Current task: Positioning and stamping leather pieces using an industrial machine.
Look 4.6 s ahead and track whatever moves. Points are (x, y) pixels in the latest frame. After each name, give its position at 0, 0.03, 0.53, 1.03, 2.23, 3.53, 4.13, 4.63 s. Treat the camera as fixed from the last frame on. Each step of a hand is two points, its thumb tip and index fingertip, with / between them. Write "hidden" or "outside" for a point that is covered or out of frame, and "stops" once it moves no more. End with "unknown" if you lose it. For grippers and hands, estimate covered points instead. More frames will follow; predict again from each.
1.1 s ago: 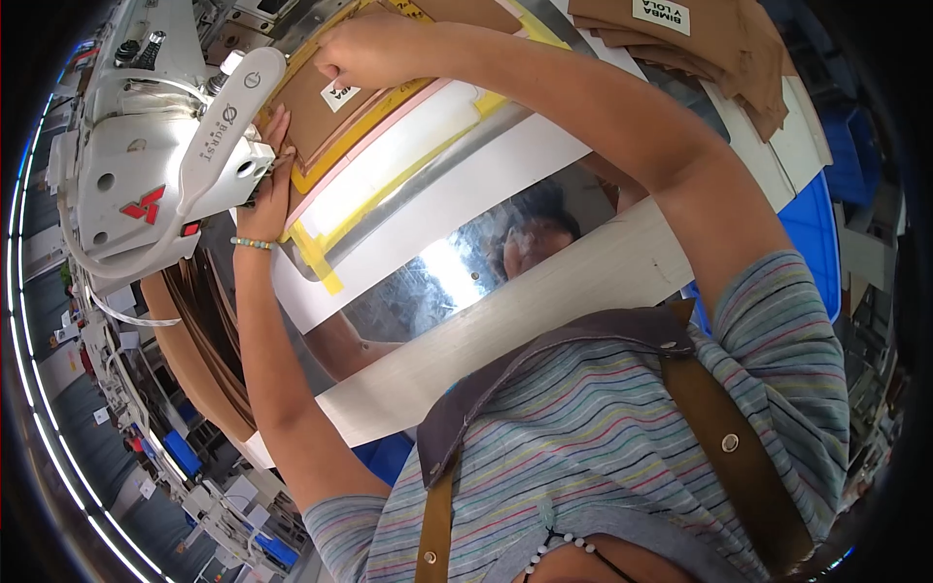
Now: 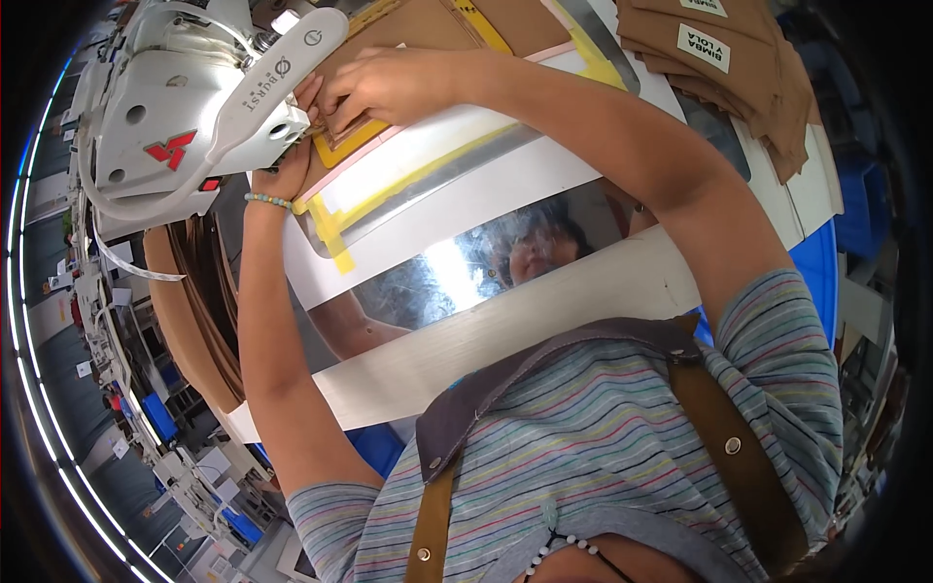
brown labeled leather piece in yellow template frame: (401, 61) (400, 60) (395, 58) (395, 54) (403, 102) (434, 125) (417, 131) (381, 147)
left hand: (313, 115)/(322, 87) (313, 115)/(323, 87) (301, 128)/(304, 98) (308, 118)/(304, 92) (307, 182)/(298, 152) (377, 183)/(377, 139) (394, 174)/(394, 131) (397, 172)/(394, 132)
right hand: (365, 113)/(341, 132) (367, 113)/(341, 134) (368, 114)/(344, 134) (364, 108)/(348, 124) (365, 107)/(338, 117) (505, 79)/(477, 64) (486, 78)/(476, 70) (454, 99)/(437, 87)

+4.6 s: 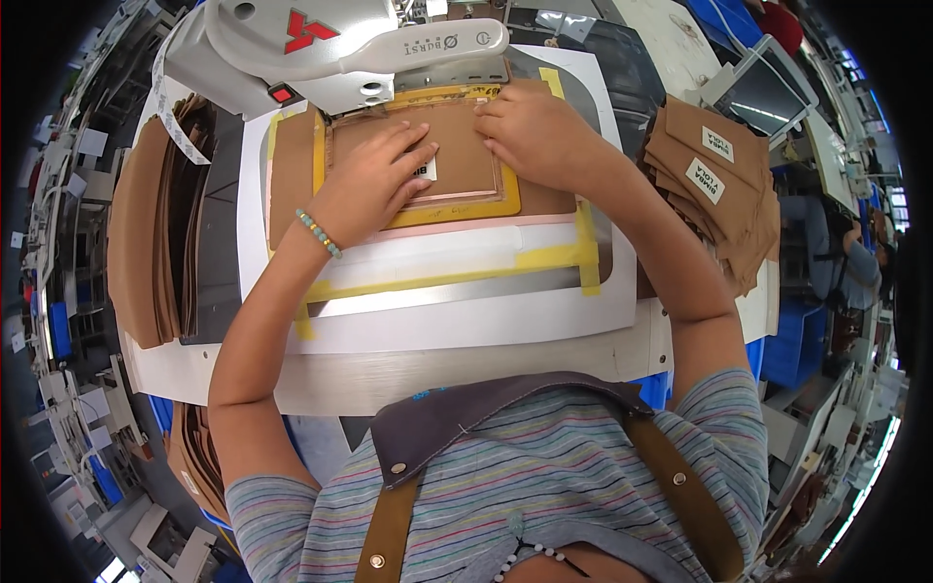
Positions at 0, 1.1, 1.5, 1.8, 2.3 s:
brown labeled leather piece in yellow template frame: (415, 154) (334, 170) stops
left hand: (419, 182)/(433, 147) (378, 179)/(387, 144) (330, 202)/(340, 167) (352, 218)/(367, 178) (356, 230)/(374, 189)
right hand: (493, 144)/(483, 128) (465, 153)/(457, 137) (441, 182)/(430, 169) (411, 219)/(389, 202) (415, 217)/(387, 198)

